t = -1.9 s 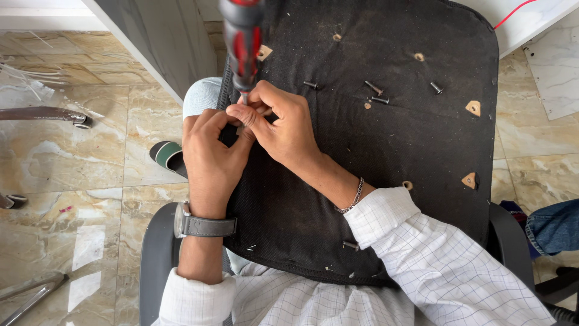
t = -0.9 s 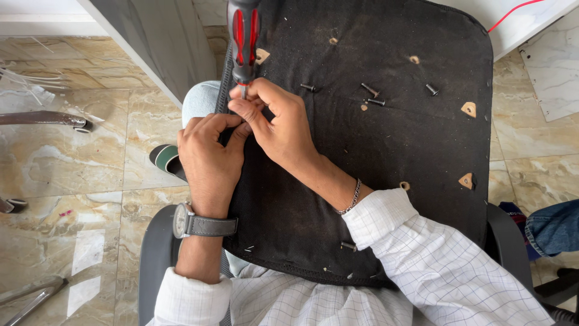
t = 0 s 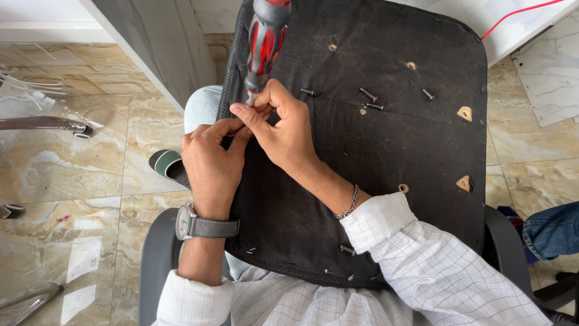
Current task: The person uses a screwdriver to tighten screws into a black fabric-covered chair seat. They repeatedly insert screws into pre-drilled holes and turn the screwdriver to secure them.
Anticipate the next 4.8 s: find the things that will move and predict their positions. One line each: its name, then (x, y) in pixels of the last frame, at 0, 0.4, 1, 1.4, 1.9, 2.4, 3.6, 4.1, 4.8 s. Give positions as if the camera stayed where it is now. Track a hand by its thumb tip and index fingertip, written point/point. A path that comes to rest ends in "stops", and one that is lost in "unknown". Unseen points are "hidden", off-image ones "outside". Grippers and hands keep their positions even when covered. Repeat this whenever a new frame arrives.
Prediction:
red and grey screwdriver: (264, 52) (255, 52) (251, 46) (259, 51) (259, 57) (253, 64) (269, 68) (264, 62) (270, 62)
right hand: (236, 106)/(250, 109) (236, 106)/(248, 108) (238, 108)/(241, 103) (239, 111)/(244, 108) (240, 110)/(242, 109) (236, 114)/(243, 110) (242, 115)/(244, 105) (240, 115)/(250, 112) (247, 113)/(248, 107)

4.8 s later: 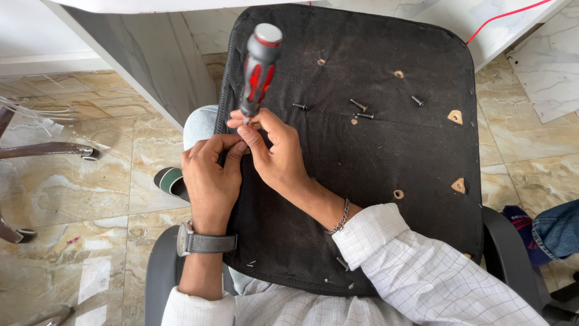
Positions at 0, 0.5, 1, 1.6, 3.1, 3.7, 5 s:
red and grey screwdriver: (258, 80) (246, 90) (233, 90) (233, 84) (260, 85) (250, 91) (265, 88)
right hand: (238, 128)/(240, 123) (233, 133)/(236, 129) (233, 133)/(228, 126) (232, 130)/(234, 129) (237, 130)/(235, 124) (237, 132)/(240, 130) (236, 132)/(249, 131)

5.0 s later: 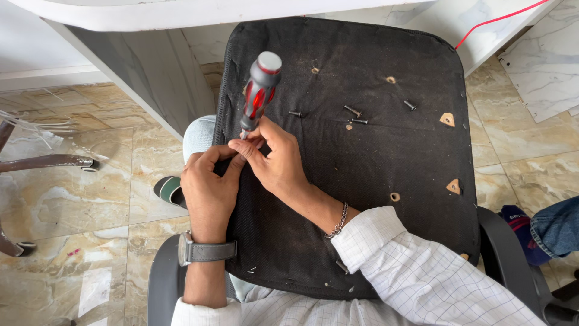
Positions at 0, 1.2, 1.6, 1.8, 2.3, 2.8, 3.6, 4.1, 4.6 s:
red and grey screwdriver: (259, 98) (254, 101) (255, 105) (238, 106) (240, 103) (242, 105) (242, 109) (230, 104) (247, 103)
right hand: (232, 142)/(244, 140) (235, 143)/(238, 139) (233, 143)/(243, 141) (235, 145)/(234, 144) (237, 144)/(235, 142) (236, 144)/(234, 143) (236, 146)/(234, 141) (235, 146)/(234, 143) (238, 142)/(230, 138)

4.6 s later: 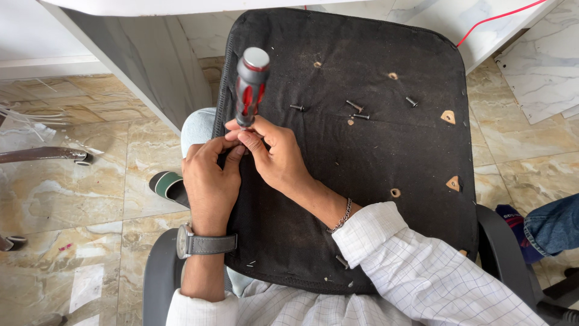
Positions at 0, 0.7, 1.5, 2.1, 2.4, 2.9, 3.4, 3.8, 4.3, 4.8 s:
red and grey screwdriver: (250, 93) (246, 106) (241, 109) (248, 104) (248, 114) (238, 120) (245, 108) (236, 117) (243, 108) (253, 103)
right hand: (240, 133)/(232, 129) (231, 141)/(241, 138) (231, 141)/(241, 139) (233, 141)/(234, 134) (231, 144)/(240, 139) (226, 148)/(238, 142) (226, 140)/(242, 139) (230, 144)/(233, 138) (232, 141)/(229, 136) (230, 140)/(236, 136)

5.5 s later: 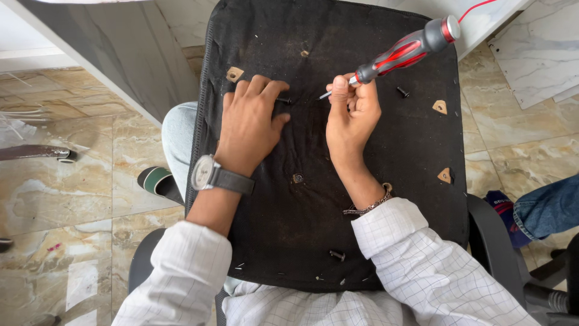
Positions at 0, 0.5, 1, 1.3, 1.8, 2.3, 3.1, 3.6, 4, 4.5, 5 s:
red and grey screwdriver: (398, 56) (360, 70) (341, 79) (340, 94) (344, 89) (347, 89) (346, 89) (340, 76) (272, 31) (280, 49) (277, 49)
dark metal screw: (284, 101) (291, 94) (248, 77) (231, 73) (235, 66) hidden hidden hidden hidden (240, 72) (236, 79)
left hand: (287, 116)/(286, 87) (283, 94)/(281, 92) (251, 78)/(251, 72) (237, 77)/(231, 67) (241, 70)/(233, 63) (245, 62)/(229, 62) (250, 65)/(232, 71) (243, 84)/(228, 90) (238, 74)/(229, 75) (239, 79)/(231, 70) (240, 83)/(233, 76)
right hand: (336, 78)/(335, 83) (307, 84)/(306, 85) (290, 94)/(295, 88) (297, 89)/(307, 76) (298, 89)/(306, 78) (300, 87)/(307, 78) (301, 88)/(306, 83) (296, 88)/(301, 86) (235, 40)/(244, 36) (246, 57)/(254, 52) (241, 61)/(250, 54)

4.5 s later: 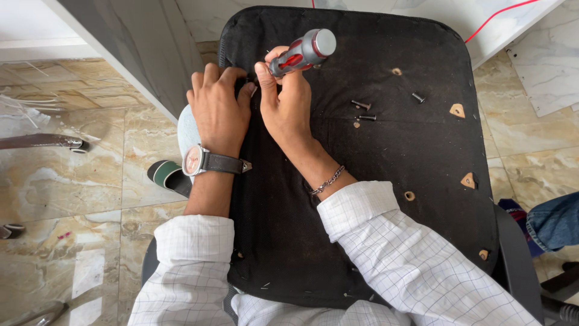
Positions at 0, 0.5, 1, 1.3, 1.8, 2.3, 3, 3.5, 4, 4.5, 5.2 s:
red and grey screwdriver: (292, 58) (290, 58) (285, 48) (282, 57) (278, 50) (275, 52) (274, 54) (261, 57) (254, 44) (264, 42) (266, 31)
left hand: (250, 86)/(241, 77) (250, 91)/(243, 84) (252, 93)/(249, 85) (253, 89)/(248, 85) (254, 83)/(244, 82) (255, 79)/(243, 86) (256, 84)/(241, 87) (254, 85)/(239, 91) (250, 85)/(242, 90) (248, 87)/(243, 87) (252, 86)/(244, 85)
right hand: (258, 65)/(266, 60) (253, 69)/(261, 63) (251, 69)/(261, 57) (249, 70)/(256, 58) (244, 72)/(252, 61) (242, 74)/(250, 61) (242, 76)/(249, 64) (232, 84)/(243, 79) (243, 73)/(241, 62) (245, 71)/(241, 61) (254, 68)/(246, 58)

